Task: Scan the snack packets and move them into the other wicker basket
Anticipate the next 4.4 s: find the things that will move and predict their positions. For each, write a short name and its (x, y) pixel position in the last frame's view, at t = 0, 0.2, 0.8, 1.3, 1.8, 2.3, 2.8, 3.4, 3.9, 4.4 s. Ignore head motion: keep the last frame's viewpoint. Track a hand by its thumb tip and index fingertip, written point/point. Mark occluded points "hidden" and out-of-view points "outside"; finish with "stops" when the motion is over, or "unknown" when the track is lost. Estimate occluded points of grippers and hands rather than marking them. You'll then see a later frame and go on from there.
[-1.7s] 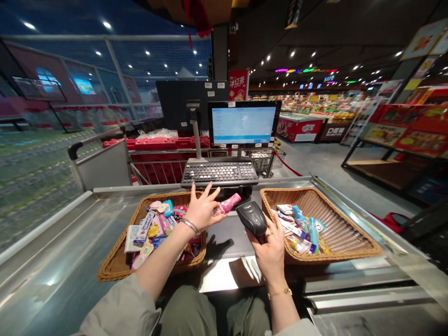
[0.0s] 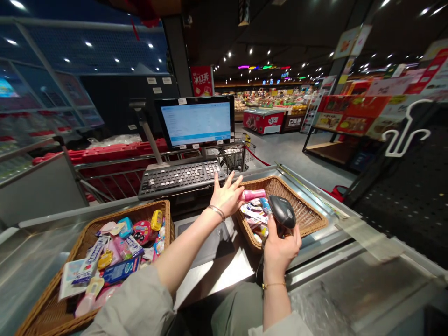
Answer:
black barcode scanner: (281, 212) (284, 211) (238, 198) (197, 216) (167, 235) (159, 239) stops
pink candy tube: (253, 194) (253, 210) stops
white and yellow snack packet: (90, 296) (90, 296) (90, 296) (90, 296) (90, 296) (90, 296) (90, 296) (85, 303) (109, 275) (118, 263)
left hand: (244, 202)/(247, 191) (248, 198)/(249, 180) (200, 218)/(199, 202) (158, 234)/(157, 219) (135, 258)/(136, 236) (126, 277)/(129, 253) (98, 279)/(105, 268) (98, 280)/(100, 280) (125, 250)/(122, 253) (126, 269)/(116, 258)
right hand: (270, 219)/(277, 221) (273, 218)/(278, 222) (230, 208)/(242, 206) (192, 228)/(201, 225) (163, 250)/(171, 243) (154, 253)/(163, 244) stops

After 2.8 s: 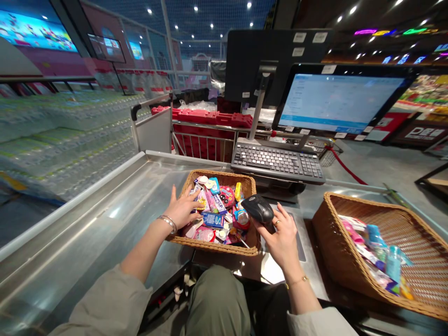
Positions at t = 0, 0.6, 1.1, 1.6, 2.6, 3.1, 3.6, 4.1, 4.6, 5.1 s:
black barcode scanner: (258, 210) (258, 210) (259, 209) (262, 211) (275, 213) (289, 211) stops
white and yellow snack packet: (193, 230) (193, 227) (209, 216) (217, 212) (224, 206) (246, 194) (258, 190) stops
left hand: (201, 214)/(204, 209) (199, 215)/(199, 215) (218, 203)/(214, 204) (220, 219)/(211, 205) (223, 216)/(219, 208) (244, 203)/(244, 191) (256, 196)/(258, 185) (262, 197)/(263, 186) stops
right hand: (255, 222)/(259, 216) (255, 222)/(259, 217) (256, 222)/(260, 218) (259, 223)/(262, 218) (273, 225)/(276, 221) (284, 224)/(289, 220) (285, 224)/(290, 219) stops

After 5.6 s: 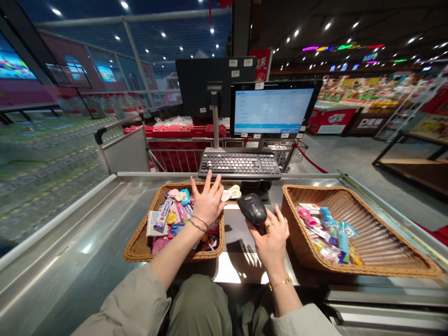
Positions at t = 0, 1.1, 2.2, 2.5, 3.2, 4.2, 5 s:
black barcode scanner: (253, 209) (306, 209) (378, 230) (363, 225) (266, 212) (228, 222) (227, 223)
white and yellow snack packet: (231, 194) (260, 193) (294, 206) (311, 209) stops
left hand: (227, 201)/(227, 189) (262, 200)/(263, 186) (317, 206)/(327, 185) (295, 212)/(297, 192) (217, 222)/(216, 201) (177, 232)/(181, 217) (171, 241)/(177, 226)
right hand: (249, 221)/(255, 214) (296, 218)/(309, 215) (361, 231)/(369, 237) (343, 229)/(358, 229) (261, 224)/(266, 218) (227, 235)/(230, 228) (226, 236)/(230, 229)

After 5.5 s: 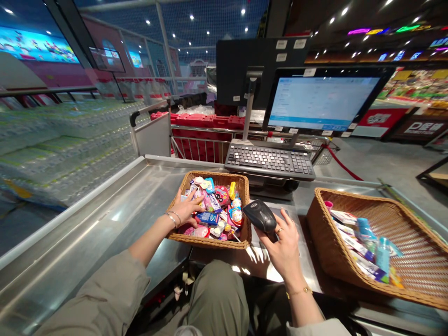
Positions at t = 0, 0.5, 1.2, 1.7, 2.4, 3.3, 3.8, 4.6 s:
black barcode scanner: (260, 217) (262, 216) (264, 216) (267, 215) (273, 215) (272, 215) (273, 216) (277, 216)
blue gum packet: (207, 218) (215, 212) (217, 213) (222, 203) (236, 194) (252, 190) (254, 189) (256, 189)
left hand: (200, 225)/(205, 212) (207, 211)/(205, 211) (209, 215)/(211, 208) (213, 206)/(216, 201) (228, 199)/(229, 192) (244, 195)/(245, 188) (246, 194)/(247, 188) (248, 195)/(250, 189)
right hand: (259, 230)/(262, 223) (260, 230)/(264, 224) (263, 230)/(267, 224) (265, 229)/(269, 223) (270, 229)/(275, 222) (271, 230)/(276, 224) (273, 230)/(276, 225) (275, 230)/(280, 226)

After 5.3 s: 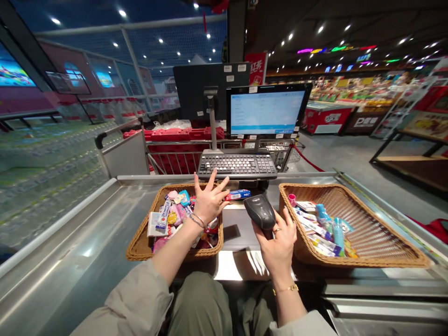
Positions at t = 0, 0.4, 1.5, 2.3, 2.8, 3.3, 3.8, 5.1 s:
black barcode scanner: (260, 211) (278, 210) (341, 222) (297, 215) (274, 212) (235, 218) (228, 222) (226, 222)
blue gum packet: (238, 195) (249, 195) (287, 201) (309, 221) stops
left hand: (230, 200)/(231, 193) (242, 200)/(243, 192) (281, 198)/(285, 192) (280, 210)/(279, 190) (223, 213)/(221, 196) (197, 222)/(198, 206) (194, 234)/(199, 220) (183, 251)/(175, 247)
right hand: (255, 225)/(263, 216) (271, 222)/(281, 212) (323, 225)/(341, 229) unknown

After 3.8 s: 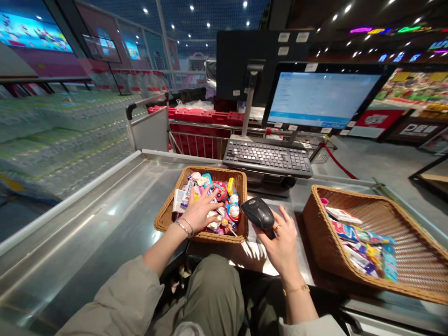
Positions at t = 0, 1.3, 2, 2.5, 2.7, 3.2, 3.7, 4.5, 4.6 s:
left hand: (217, 218)/(222, 205) (204, 232)/(197, 226) (210, 231)/(210, 219) (211, 231)/(214, 220) (208, 233)/(219, 223) (212, 219)/(210, 210) (209, 219)/(211, 207) (214, 208)/(212, 209) (213, 206)/(210, 209)

